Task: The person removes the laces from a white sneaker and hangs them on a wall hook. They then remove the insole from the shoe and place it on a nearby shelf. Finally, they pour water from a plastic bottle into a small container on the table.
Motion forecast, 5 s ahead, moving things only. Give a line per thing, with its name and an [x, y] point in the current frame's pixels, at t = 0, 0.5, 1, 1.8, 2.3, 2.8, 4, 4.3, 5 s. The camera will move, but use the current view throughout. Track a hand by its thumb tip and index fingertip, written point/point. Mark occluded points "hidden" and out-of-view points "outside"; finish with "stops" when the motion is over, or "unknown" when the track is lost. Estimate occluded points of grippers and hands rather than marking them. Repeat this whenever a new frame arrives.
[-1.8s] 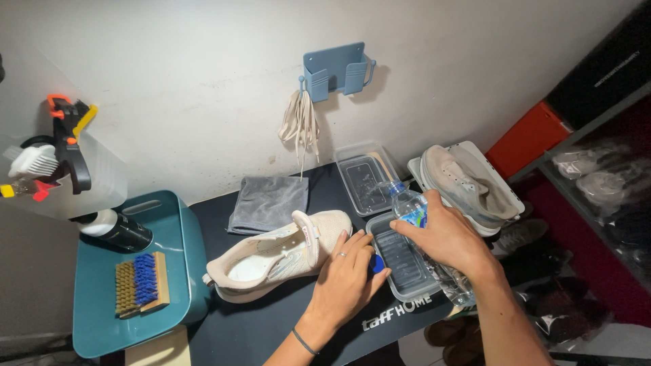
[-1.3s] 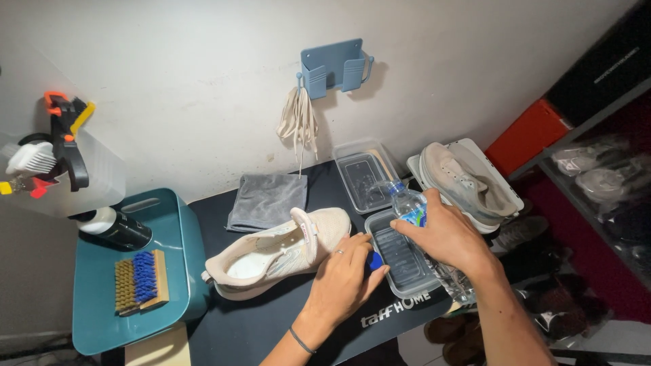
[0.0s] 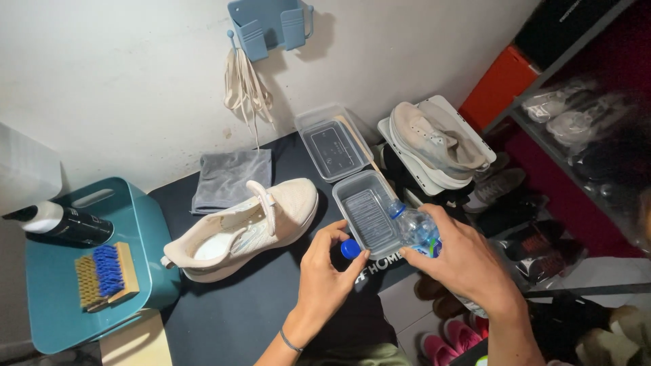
clear plastic water bottle: [439, 254] [441, 260] [437, 257] [439, 247] [419, 186] [407, 170] [404, 169] [399, 165] [388, 172]
blue bottle cap: [350, 248] [351, 249] [349, 247] [337, 234] [339, 189] [331, 178] [330, 176] [321, 162] [363, 122]
left hand: [365, 252]/[346, 243] [365, 253]/[347, 244] [364, 251]/[344, 243] [350, 236]/[341, 227] [353, 192]/[334, 179] [344, 179]/[326, 174] [343, 179]/[325, 171] [331, 163]/[322, 152] [361, 123]/[361, 107]
right hand: [405, 254]/[421, 216] [410, 258]/[424, 221] [408, 258]/[422, 222] [404, 242]/[427, 200] [383, 182]/[407, 145] [375, 170]/[392, 142] [373, 173]/[391, 147] [367, 165]/[386, 133] [362, 183]/[387, 134]

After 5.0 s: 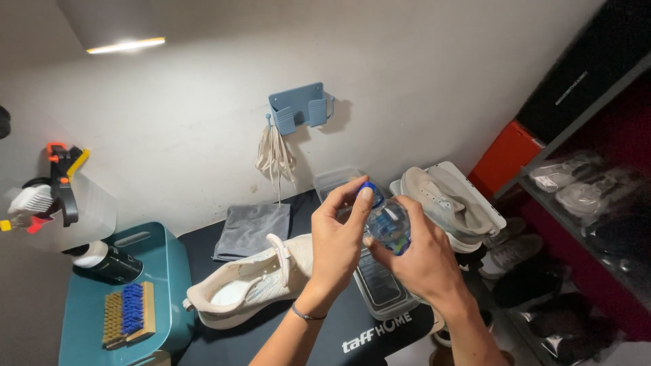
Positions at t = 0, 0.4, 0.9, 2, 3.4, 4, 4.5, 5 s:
clear plastic water bottle: [393, 234] [375, 239] [351, 254] [233, 244] [178, 217] stops
blue bottle cap: [370, 192] [352, 201] [315, 215] [215, 170] [149, 190] stops
left hand: [368, 192]/[370, 178] [361, 203]/[357, 187] [327, 210]/[331, 194] [107, 272]/[131, 245] [145, 296]/[148, 284] [350, 242]/[329, 222] [363, 239]/[335, 220] [366, 243]/[337, 219]
right hand: [369, 243]/[394, 201] [355, 249]/[386, 209] [315, 263]/[347, 218] [185, 233]/[205, 197] [171, 238]/[180, 209] [381, 213]/[383, 199] stops

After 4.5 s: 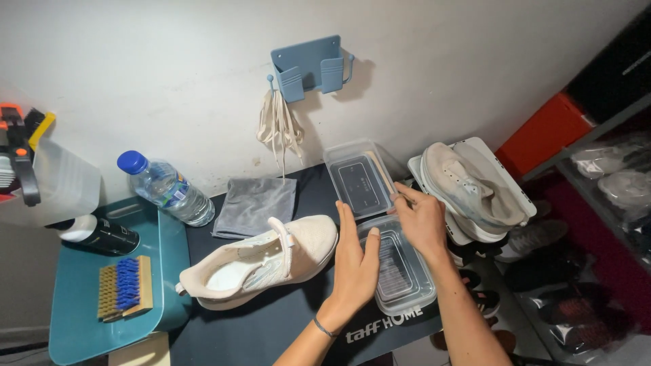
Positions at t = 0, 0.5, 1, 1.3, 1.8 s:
left hand: [373, 229]/[342, 203] [377, 233]/[345, 202] [373, 242]/[342, 211] [367, 264]/[350, 236] [376, 262]/[356, 235]
right hand: [396, 196]/[393, 186] [398, 196]/[396, 185] [409, 199]/[407, 184] [410, 246]/[406, 228] [421, 244]/[416, 224]

